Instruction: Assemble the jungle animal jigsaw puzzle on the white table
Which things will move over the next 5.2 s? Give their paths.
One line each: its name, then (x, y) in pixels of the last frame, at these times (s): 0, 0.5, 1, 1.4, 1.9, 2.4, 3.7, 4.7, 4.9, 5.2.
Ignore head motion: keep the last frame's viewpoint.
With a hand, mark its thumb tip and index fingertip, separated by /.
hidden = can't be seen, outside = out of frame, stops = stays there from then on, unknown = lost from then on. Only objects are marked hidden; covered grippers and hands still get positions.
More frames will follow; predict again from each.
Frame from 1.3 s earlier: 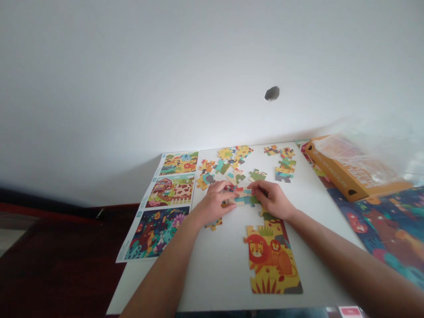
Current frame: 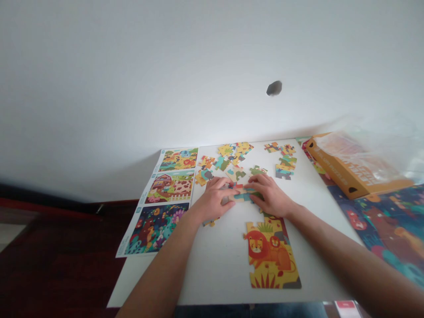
cream puzzle piece with red and teal patches: (241, 193) (240, 192) (240, 193) (240, 193) (236, 192) stops
yellow and teal puzzle piece with purple spot: (204, 176) (204, 176) (204, 176) (204, 176) (204, 176) (204, 176) (209, 177) (211, 176) stops
left hand: (234, 202)/(240, 194) (234, 202)/(240, 195) (234, 201)/(241, 195) (235, 201)/(242, 191) (232, 197)/(240, 186) (227, 192)/(232, 181) (213, 182)/(205, 172) (218, 179)/(211, 171) (218, 180)/(212, 171) (216, 178)/(216, 168)

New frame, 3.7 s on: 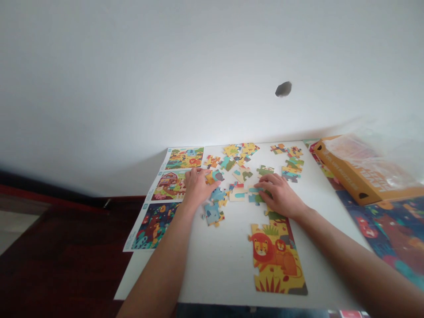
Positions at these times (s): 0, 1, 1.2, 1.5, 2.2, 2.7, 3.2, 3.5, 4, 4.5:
yellow and teal puzzle piece with purple spot: (215, 177) (216, 176) (217, 176) (218, 174) (231, 183) (224, 185) (216, 174) (221, 174) hidden hidden
left hand: (218, 182)/(210, 172) (223, 179)/(216, 171) (223, 180)/(217, 170) (221, 178)/(222, 168) (232, 180)/(229, 168) (222, 177)/(227, 174) (211, 173)/(213, 165) (214, 174)/(216, 168) (234, 195)/(240, 188) (236, 198)/(243, 191)
right hand: (261, 192)/(255, 187) (261, 191)/(255, 187) (261, 191)/(255, 187) (261, 191)/(255, 187) (261, 191)/(256, 187) (261, 192)/(255, 187) (262, 190)/(256, 187) (279, 176)/(274, 170) (289, 176)/(296, 163) (297, 166)/(302, 156)

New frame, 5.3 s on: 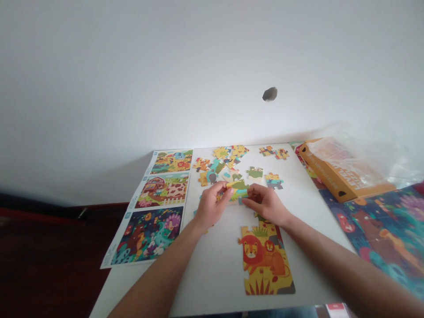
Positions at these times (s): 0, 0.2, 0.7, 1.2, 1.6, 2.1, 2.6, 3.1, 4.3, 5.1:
green, yellow and teal puzzle piece: (237, 189) (220, 186) (232, 193) (234, 196) (232, 196) (224, 193) (225, 193) (229, 193) (230, 196) hidden
orange and yellow patterned puzzle piece: (282, 154) (282, 154) (282, 154) (282, 154) (282, 154) (282, 154) (281, 165) (279, 166) hidden (284, 166)
yellow puzzle piece with colorful spots: (239, 151) (239, 151) (239, 151) (239, 151) (239, 151) (239, 151) (239, 151) (239, 151) (252, 154) (259, 170)
left hand: (231, 189)/(231, 190) (216, 183)/(217, 178) (227, 191)/(228, 183) (230, 207)/(231, 187) (222, 202)/(230, 188) (211, 198)/(225, 186) (219, 199)/(227, 188) (227, 201)/(230, 187) (231, 203)/(232, 188) (224, 188)/(224, 187)
right hand: (243, 199)/(246, 197) (248, 200)/(244, 187) (252, 200)/(248, 186) (249, 203)/(245, 189) (249, 203)/(246, 190) (274, 171)/(279, 158) (280, 168)/(281, 165) (278, 171)/(275, 164) (254, 152)/(257, 161) (259, 172)/(265, 182)

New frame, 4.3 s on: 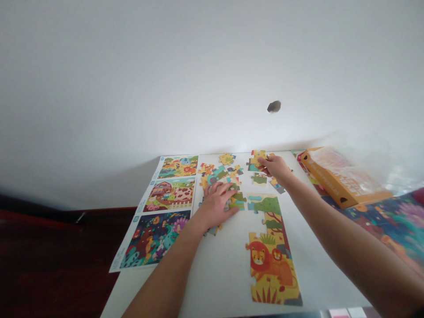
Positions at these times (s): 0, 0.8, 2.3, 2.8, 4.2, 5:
green, yellow and teal puzzle piece: (237, 201) hidden hidden (226, 193) (229, 195) (232, 195)
yellow puzzle piece with colorful spots: (257, 161) (264, 176) (269, 175) (269, 175) (270, 171) (272, 170)
teal puzzle piece with orange stripes: hidden (235, 193) (239, 201) (255, 183) (245, 184) (250, 179)
left hand: (236, 208)/(237, 193) (230, 193)/(230, 192) (234, 197)/(236, 189) (230, 195)/(231, 186) (233, 202)/(234, 191) (231, 204)/(227, 187)
right hand: (258, 159)/(261, 167) (264, 178)/(269, 187) (261, 212)/(256, 204) (260, 187)/(260, 193) (267, 181)/(266, 175) (250, 196)/(245, 183)

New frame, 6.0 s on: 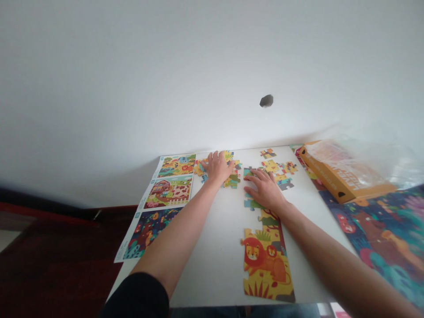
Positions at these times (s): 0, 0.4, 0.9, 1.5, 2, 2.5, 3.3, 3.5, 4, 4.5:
yellow puzzle piece with green grass: (227, 156) (226, 154) (219, 219) (222, 259) (231, 257) (221, 219) (224, 202) stops
blue elephant puzzle piece: hidden (216, 183) (216, 183) (216, 183) (216, 183) (216, 183) (218, 178) (218, 178) (221, 178) (225, 183)
left hand: (233, 162)/(225, 154) (227, 155)/(226, 149) (213, 218)/(211, 212) (225, 270)/(227, 245) (235, 265)/(229, 242) (214, 224)/(222, 210) (221, 185)/(222, 178) (221, 184)/(222, 178) (220, 182)/(221, 176) (226, 199)/(237, 185)
right hand: (247, 187)/(246, 179) (248, 186)/(246, 179) (249, 186)/(247, 179) (250, 186)/(248, 178) (250, 186)/(248, 178) (250, 186)/(248, 178) (251, 186)/(248, 179) (252, 186)/(248, 180) (257, 207)/(251, 195) (252, 203)/(245, 194)

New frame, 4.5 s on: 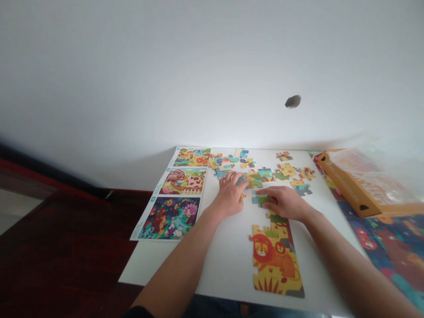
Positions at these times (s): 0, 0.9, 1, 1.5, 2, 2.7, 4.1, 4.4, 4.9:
left hand: (238, 195)/(250, 183) (247, 192)/(252, 182) (247, 191)/(252, 181) (245, 190)/(254, 182) stops
right hand: (264, 203)/(257, 194) (269, 205)/(260, 196) (270, 205)/(260, 196) (271, 205)/(261, 196) (287, 178)/(294, 179) (291, 186)/(312, 183) (298, 181)/(301, 176) (287, 180)/(290, 172) (284, 179)/(286, 172)

